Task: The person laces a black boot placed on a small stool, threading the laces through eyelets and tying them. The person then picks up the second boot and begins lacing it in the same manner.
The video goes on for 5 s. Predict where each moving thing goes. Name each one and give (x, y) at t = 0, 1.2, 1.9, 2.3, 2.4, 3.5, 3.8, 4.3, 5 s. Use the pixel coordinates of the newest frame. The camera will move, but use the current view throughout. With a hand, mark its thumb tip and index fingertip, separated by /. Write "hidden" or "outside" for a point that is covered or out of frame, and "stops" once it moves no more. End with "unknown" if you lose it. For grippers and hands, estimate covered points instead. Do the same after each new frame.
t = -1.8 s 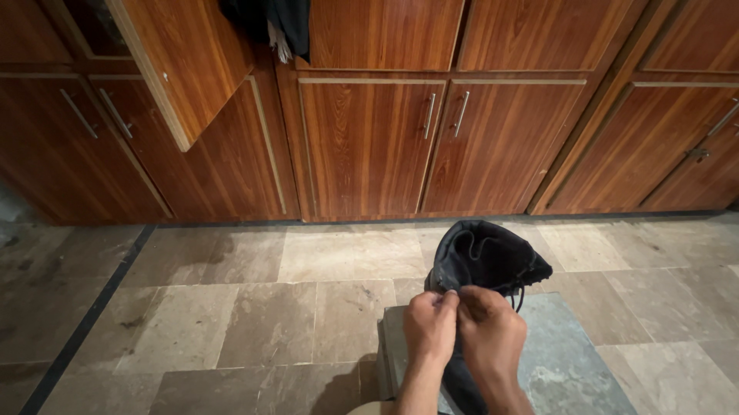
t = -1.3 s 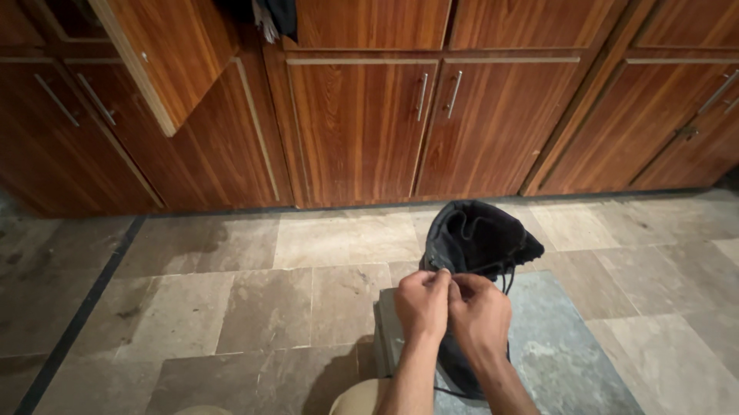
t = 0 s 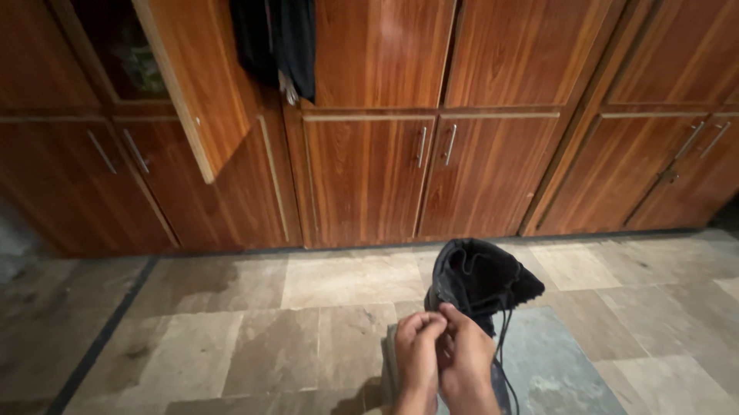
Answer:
black bootlace: (450, 316) (472, 321) (482, 347) (485, 347) (489, 347) (492, 342) (492, 329) (499, 329) (501, 330)
left hand: (439, 317)/(443, 321) (437, 307)/(447, 320) (507, 405)/(506, 406) (499, 385)/(496, 403) (486, 355)/(485, 380) (492, 364)/(502, 375) (471, 345)/(466, 347) (464, 335)/(447, 316) (508, 348)/(506, 351)
right hand: (449, 304)/(444, 305) (475, 333)/(463, 333) (510, 361)/(478, 360) (507, 368)/(496, 378) (520, 371)/(510, 383) (518, 366)/(509, 359) (527, 354)/(521, 330) (523, 329)/(526, 324) (536, 298)/(545, 285)

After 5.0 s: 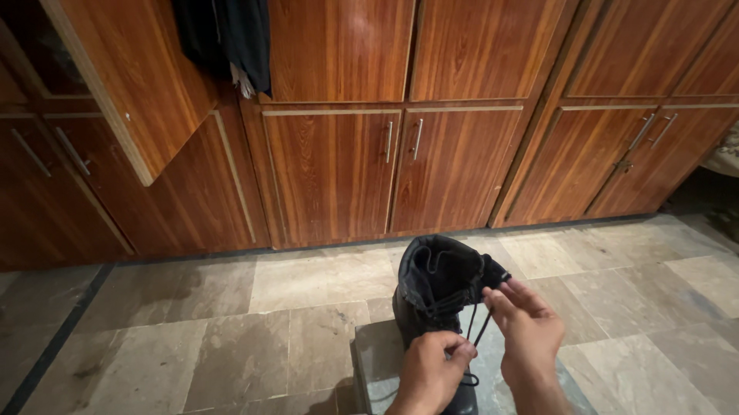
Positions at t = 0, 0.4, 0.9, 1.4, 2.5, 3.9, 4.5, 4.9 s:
black bootlace: (464, 329) (462, 316) (468, 300) (470, 290) (465, 292) (461, 297) (466, 287) (468, 288)
left hand: (470, 348)/(469, 351) (453, 325)/(453, 321) (454, 285)/(457, 278) (477, 267)/(465, 267) (468, 268)/(464, 271) (467, 268)/(461, 269) stops
right hand: (497, 295)/(507, 281) (486, 288)/(490, 282) (477, 285)/(477, 286) (473, 279)/(469, 275) (468, 278)/(463, 275) (466, 273)/(471, 269) (459, 270)/(479, 262) (462, 266)/(485, 259)

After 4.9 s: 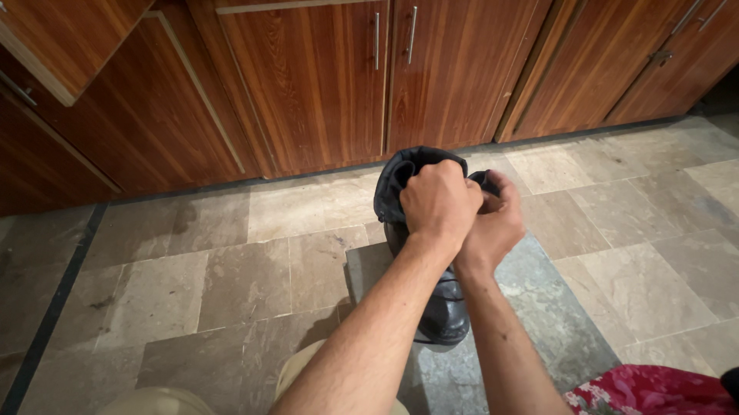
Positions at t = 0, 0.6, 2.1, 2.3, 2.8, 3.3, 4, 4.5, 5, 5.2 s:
black leather boot: (426, 247) (428, 248) (418, 262) stops
black bootlace: (468, 210) (461, 215) (453, 266) (453, 264) (455, 277) (461, 260) (457, 259) (455, 251) (445, 260) (439, 253)
left hand: (467, 181)/(456, 188) (466, 178)/(460, 181) (446, 281)/(460, 290) (446, 278)/(463, 284) (461, 313)/(468, 328) (449, 281)/(466, 286) (473, 317)/(481, 304) (444, 286)/(445, 274) (434, 264)/(440, 271) (418, 256)/(428, 274)
right hand: (461, 186)/(489, 176) (473, 181)/(475, 174) (495, 279)/(478, 278) (461, 313)/(445, 326) (475, 250)/(465, 255) (506, 307)/(492, 317) (466, 285)/(468, 270) (455, 252)/(456, 253) (446, 238)/(441, 249) (440, 250)/(450, 222)

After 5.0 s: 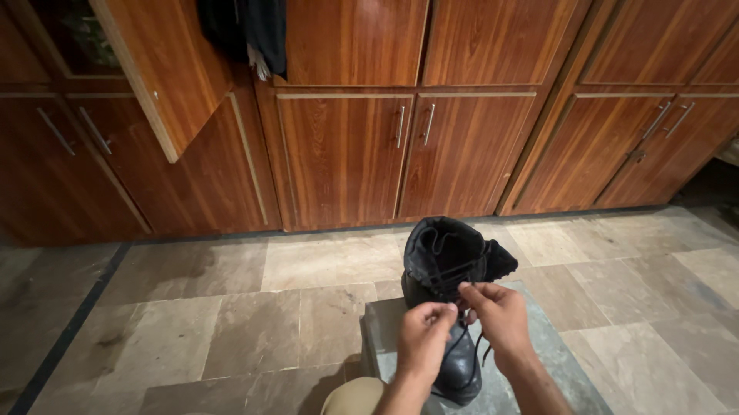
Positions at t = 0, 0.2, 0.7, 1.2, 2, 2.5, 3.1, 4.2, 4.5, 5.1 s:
black bootlace: (461, 305) (458, 297) (461, 296) (464, 296) (465, 293) (446, 288) (430, 277) (427, 274) (428, 271) (421, 272)
left hand: (452, 308)/(456, 316) (440, 298)/(448, 315) (426, 290)/(433, 309) (445, 300)/(450, 315) (442, 300)/(440, 316) (437, 290)/(433, 304) (405, 275)/(401, 272) (412, 273)/(410, 268) (416, 271)/(411, 267) (400, 272)/(407, 273)
right hand: (462, 286)/(457, 296) (460, 293)/(467, 271) (493, 308)/(488, 281) (514, 294)/(506, 277) (488, 301)/(490, 277) (447, 304)/(448, 297) (428, 286)/(432, 281) (422, 279)/(427, 273) (424, 278)/(426, 267) (416, 278)/(417, 266)

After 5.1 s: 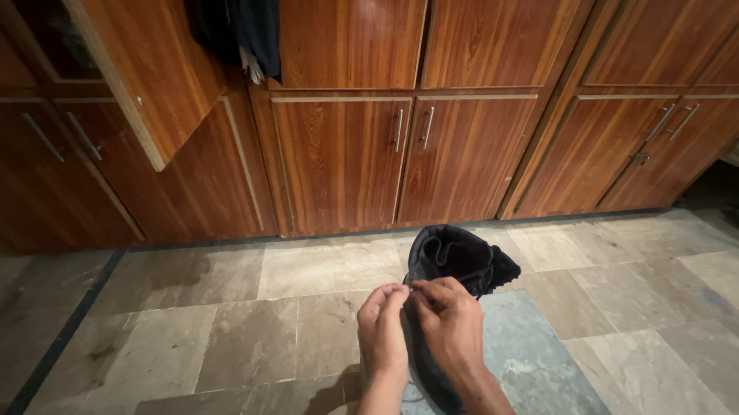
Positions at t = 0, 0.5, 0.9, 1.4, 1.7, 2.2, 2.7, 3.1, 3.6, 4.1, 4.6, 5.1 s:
black bootlace: (421, 289) (440, 326) (455, 337) (448, 337) (457, 352) (461, 337) (487, 314) stops
left hand: (399, 288)/(407, 288) (410, 302)/(419, 300) (452, 359)/(456, 376) (429, 322)/(443, 320) (458, 368)/(461, 383) (440, 320)/(450, 318) (418, 306)/(402, 263) (429, 281)/(425, 246) (415, 281)/(419, 252) (421, 274)/(427, 267) (426, 311)/(429, 267) (425, 277)/(437, 271)
right hand: (416, 295)/(417, 282) (428, 348)/(422, 338) (458, 325)/(448, 329) (447, 374)/(444, 371) (462, 319)/(445, 337) (454, 362)/(462, 368) (484, 342)/(493, 324) (461, 254)/(458, 221) (456, 272)/(454, 267) (471, 277)/(465, 267) (494, 275)/(493, 272) (448, 242)/(440, 262)

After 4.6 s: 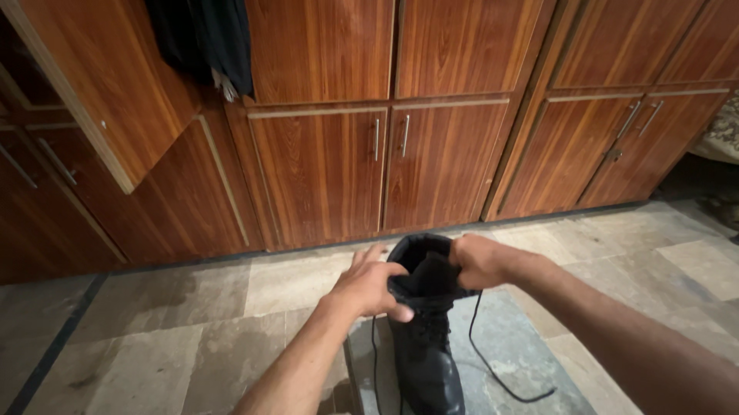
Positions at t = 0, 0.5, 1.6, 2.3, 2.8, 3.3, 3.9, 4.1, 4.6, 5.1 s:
black leather boot: (423, 323) (421, 323) (415, 331) (422, 328) (425, 330) (434, 320) (426, 315) (424, 305) (413, 307) (414, 307)
left hand: (399, 316)/(402, 273) (397, 283)/(408, 277) (393, 287)/(401, 277) (409, 270)/(406, 265) (426, 290)/(430, 273) (424, 254)/(419, 257) (408, 267)/(400, 238) (396, 274)/(380, 253) (377, 234)/(372, 224) (380, 237)/(376, 227)
right hand: (465, 277)/(464, 275) (421, 247)/(415, 267) (438, 304)/(447, 297) (442, 262)/(449, 252) (477, 276)/(470, 271) (476, 253)/(473, 247) (420, 383)/(470, 353) (411, 401)/(458, 363) (416, 400)/(453, 366) (410, 406)/(456, 366)

